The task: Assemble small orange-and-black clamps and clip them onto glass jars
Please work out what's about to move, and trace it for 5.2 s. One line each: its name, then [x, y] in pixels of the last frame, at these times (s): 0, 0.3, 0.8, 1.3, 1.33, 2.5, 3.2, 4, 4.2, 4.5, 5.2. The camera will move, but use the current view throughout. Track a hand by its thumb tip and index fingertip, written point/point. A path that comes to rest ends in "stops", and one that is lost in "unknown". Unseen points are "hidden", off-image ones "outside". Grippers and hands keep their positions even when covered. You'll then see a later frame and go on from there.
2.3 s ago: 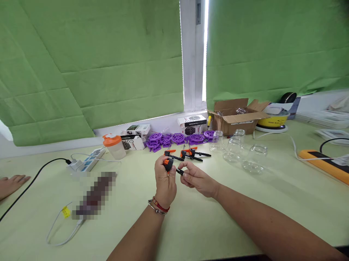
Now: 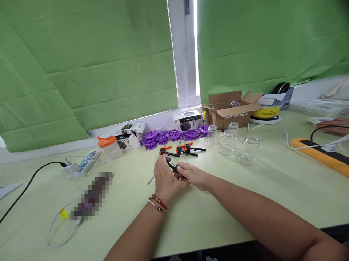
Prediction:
orange-and-black clamp with black stem: [171, 165] [172, 165] [168, 164] [159, 162] [159, 162] [165, 170] [166, 171] stops
left hand: [185, 177]/[168, 154] [184, 177]/[169, 154] [182, 172]/[161, 151] [172, 168]/[152, 151] [172, 168]/[153, 151] [174, 177]/[166, 160] [175, 181]/[168, 163] [175, 183]/[168, 165] stops
right hand: [175, 166]/[176, 174] [176, 167]/[176, 173] [178, 160]/[175, 166] [178, 165]/[176, 164] [178, 165]/[176, 164] [175, 169]/[171, 171] [175, 170]/[175, 174] [174, 172]/[177, 176] [173, 173]/[175, 175] [175, 172]/[175, 175] [171, 174]/[175, 176]

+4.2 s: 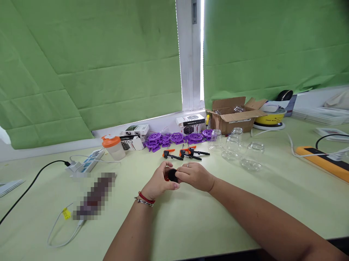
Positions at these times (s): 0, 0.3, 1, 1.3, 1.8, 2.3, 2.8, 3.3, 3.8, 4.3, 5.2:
right hand: [179, 176]/[180, 178] [180, 175]/[180, 178] [177, 177]/[180, 179] [178, 177]/[180, 179] [180, 178]/[179, 180] [181, 178]/[179, 180] [180, 178]/[177, 179] [179, 179]/[177, 176] [181, 181]/[178, 176] [182, 185]/[179, 178] [184, 184]/[182, 180]

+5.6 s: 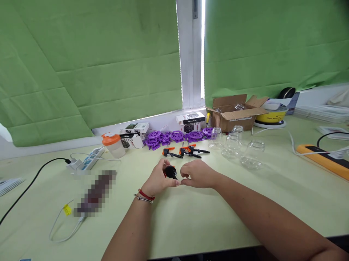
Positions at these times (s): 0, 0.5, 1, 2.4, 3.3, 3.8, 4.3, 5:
orange-and-black clamp with black stem: [171, 173] [169, 172] [168, 163] [153, 157] [156, 156] stops
left hand: [179, 182]/[171, 167] [179, 182]/[170, 167] [181, 180]/[166, 153] [154, 156]/[145, 157] [167, 173]/[152, 166] [167, 172]/[155, 165] [168, 173]/[155, 165] [162, 165]/[154, 162]
right hand: [182, 183]/[182, 179] [181, 176]/[184, 180] [174, 170]/[175, 179] [161, 160]/[163, 161] [200, 165]/[209, 156] [200, 164]/[209, 155] [201, 163]/[210, 153] [208, 155]/[202, 155]

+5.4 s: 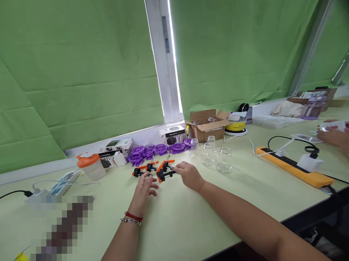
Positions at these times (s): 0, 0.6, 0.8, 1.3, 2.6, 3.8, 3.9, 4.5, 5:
orange-and-black clamp with black stem: [165, 174] [147, 179] [146, 178] [146, 181] [156, 185] stops
clear glass jar: [207, 154] [207, 154] [208, 154] [201, 149] [169, 183] stops
left hand: [152, 176]/[152, 172] [148, 174]/[145, 179] [147, 175]/[145, 179] [145, 174]/[145, 178] [152, 176]/[153, 183] [154, 178]/[155, 184] [154, 178]/[155, 184] [153, 176]/[155, 182] [152, 176]/[155, 180]
right hand: [180, 171]/[172, 171] [198, 152]/[214, 143] [199, 156]/[214, 146] [196, 156]/[206, 145] [178, 187]/[169, 175] [174, 184]/[174, 173] [173, 181]/[173, 173] [177, 171]/[173, 165] [178, 179]/[173, 168]

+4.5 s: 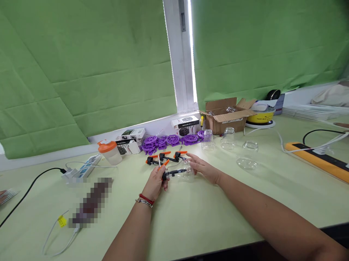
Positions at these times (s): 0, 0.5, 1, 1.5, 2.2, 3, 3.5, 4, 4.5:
right hand: [189, 162]/[185, 156] [191, 170]/[185, 159] [189, 164]/[186, 167] [189, 159]/[189, 171] [191, 175]/[184, 157] [191, 177]/[184, 157] [190, 160]/[186, 172] [189, 174]/[184, 154] [189, 160]/[187, 173]

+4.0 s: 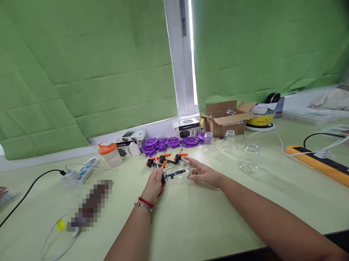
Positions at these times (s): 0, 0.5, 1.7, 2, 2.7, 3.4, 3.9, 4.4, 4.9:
right hand: [190, 177]/[185, 157] [190, 163]/[188, 176] [190, 179]/[184, 158] [188, 168]/[185, 171] [190, 172]/[184, 162] [188, 179]/[184, 157] [187, 166]/[186, 174] [189, 177]/[184, 159] [188, 169]/[183, 165]

